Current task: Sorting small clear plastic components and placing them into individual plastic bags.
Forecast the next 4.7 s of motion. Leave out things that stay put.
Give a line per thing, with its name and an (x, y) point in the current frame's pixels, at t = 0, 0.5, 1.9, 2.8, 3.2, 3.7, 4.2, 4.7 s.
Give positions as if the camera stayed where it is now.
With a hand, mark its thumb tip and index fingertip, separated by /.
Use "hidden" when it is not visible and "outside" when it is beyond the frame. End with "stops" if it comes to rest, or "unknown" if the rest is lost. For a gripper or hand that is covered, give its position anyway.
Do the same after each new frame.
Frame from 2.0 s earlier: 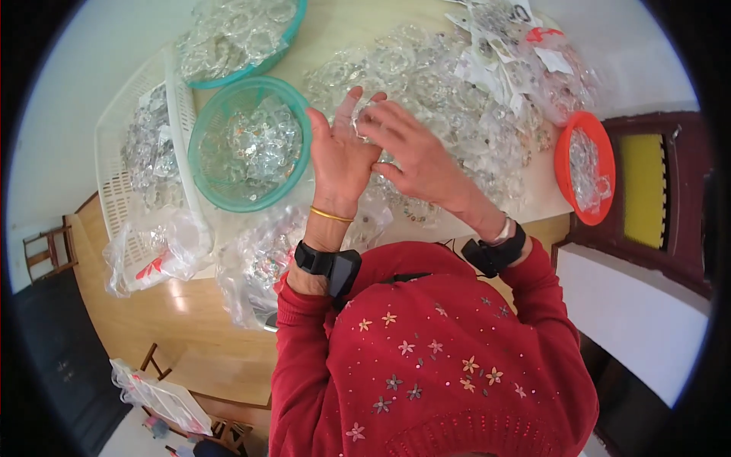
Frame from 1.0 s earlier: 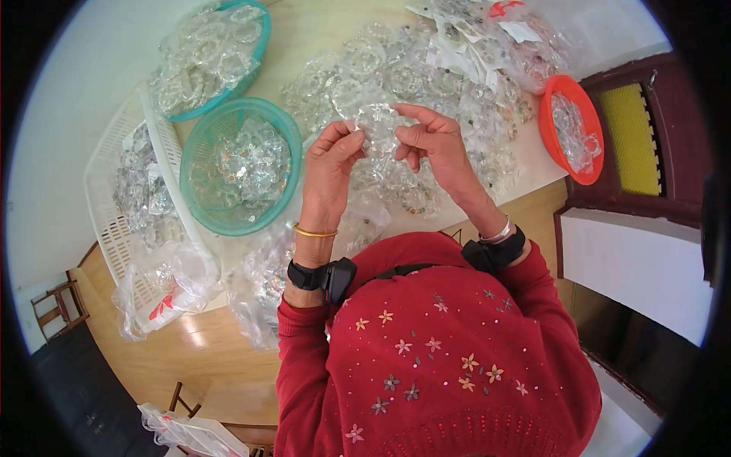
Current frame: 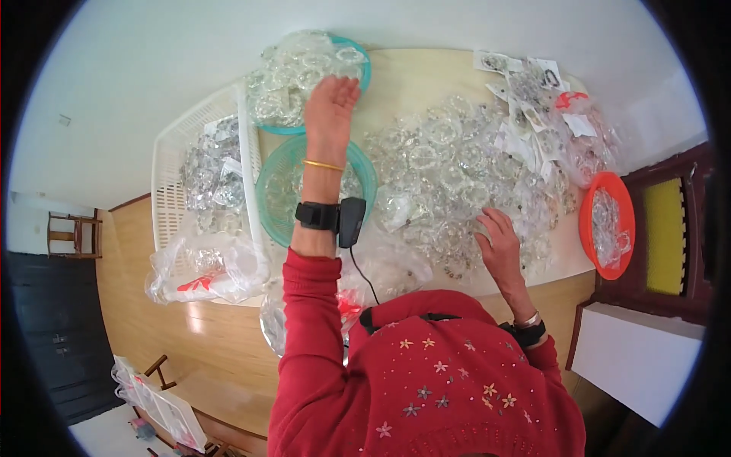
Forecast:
clear bead bracelet in small bag: hidden (473, 208) (463, 218) (413, 157) hidden hidden hidden hidden
clear bead bracelet in small bag: hidden hidden hidden hidden hidden (471, 217) (470, 196) (465, 199)
left hand: (336, 81)/(341, 75) (454, 202)/(458, 191) (451, 212)/(449, 210) (394, 151)/(389, 155) (391, 126)/(395, 118) (451, 224)/(455, 200) (459, 210)/(461, 210) (450, 205)/(442, 215)
right hand: (483, 235)/(485, 217) (491, 223)/(491, 208) (478, 217)/(472, 211) (469, 250)/(472, 218) (480, 237)/(472, 215) (478, 206)/(478, 204) (485, 193)/(482, 194) (500, 198)/(496, 200)

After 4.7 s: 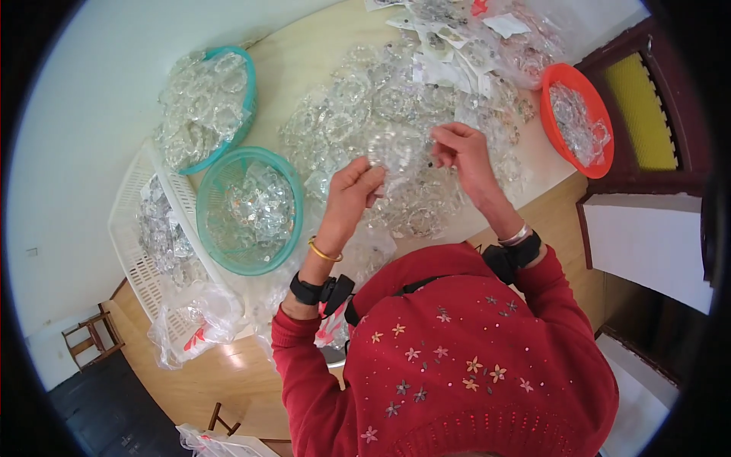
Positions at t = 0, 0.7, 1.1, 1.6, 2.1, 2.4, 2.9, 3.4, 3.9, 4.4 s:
clear bead bracelet in small bag: (396, 152) (408, 142) (408, 142) (408, 142) hidden hidden hidden hidden hidden hidden
small clear plastic bag: hidden (397, 189) (395, 188) (409, 175) (410, 162) (410, 163) hidden hidden hidden hidden
clear bead bracelet in small bag: hidden hidden hidden hidden hidden hidden (398, 185) (406, 183) (409, 167) (410, 165)
left hand: (378, 168)/(374, 182) (372, 179)/(374, 169) (380, 191)/(379, 180) (400, 185)/(401, 178) (395, 180)/(395, 175) (390, 183)/(388, 165) (379, 193)/(378, 189) (394, 173)/(396, 168) (405, 184)/(409, 178) (399, 182)/(402, 181)
right hand: (434, 136)/(432, 140) (419, 202)/(420, 189) (412, 181)/(423, 187) (419, 160)/(425, 168) (431, 145)/(430, 142) (427, 161)/(423, 148) (417, 178)/(411, 158) (407, 175)/(394, 168) (424, 144)/(412, 141) (413, 159)/(406, 152)

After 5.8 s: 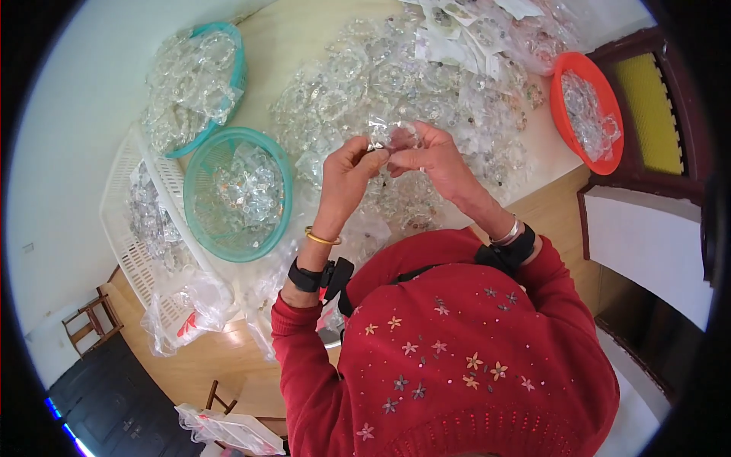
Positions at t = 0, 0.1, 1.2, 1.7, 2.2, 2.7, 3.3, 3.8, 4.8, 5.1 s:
clear bead bracelet in small bag: (391, 135) (390, 139) (280, 108) (221, 96) hidden hidden hidden hidden hidden hidden
bagged clear bracelet with dark bead: hidden hidden hidden hidden hidden hidden (383, 172) (386, 174) (288, 117) (206, 90)
left hand: (372, 144)/(375, 149) (378, 148)/(379, 153) (265, 122)/(275, 129) (213, 123)/(221, 125) (362, 159)/(362, 134) (360, 167)/(352, 150) (362, 139)/(356, 133) (364, 165)/(362, 162) (269, 126)/(274, 128) (219, 122)/(215, 114)
right hand: (400, 138)/(393, 138) (395, 140)/(389, 137) (447, 139)/(445, 147) (446, 143)/(446, 148) (439, 139)/(437, 125) (438, 105)/(430, 93) (378, 193)/(368, 177) (385, 175)/(380, 176) (419, 139)/(419, 150) (418, 140)/(418, 151)

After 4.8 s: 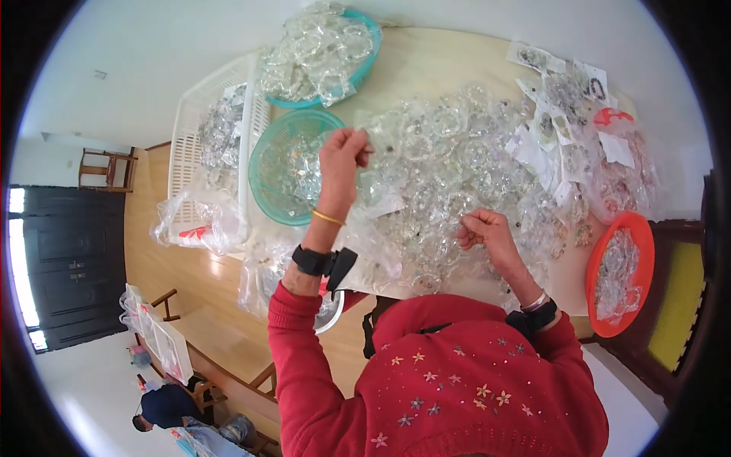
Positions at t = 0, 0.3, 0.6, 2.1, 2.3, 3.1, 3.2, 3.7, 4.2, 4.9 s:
bagged clear bracelet with dark bead: (380, 137) (332, 73) (341, 68) (341, 68) (341, 68) hidden hidden hidden hidden hidden
small clear plastic bag: (383, 201) (383, 201) (383, 201) (394, 197) (396, 196) (398, 195) (403, 197) (406, 194) (379, 189) (379, 189)
large clear plastic bag with red print: (274, 268) (274, 268) (274, 268) (274, 268) (274, 268) (274, 268) (274, 268) (274, 268) (305, 260) (310, 265)
left hand: (363, 132)/(365, 136) (327, 102)/(327, 94) (380, 186)/(376, 170) (382, 193)/(379, 192) (382, 193)/(379, 189) (388, 180)/(387, 176) (391, 181)/(390, 177) (396, 178)/(395, 174) (394, 256)/(383, 230) (418, 226)/(417, 204)

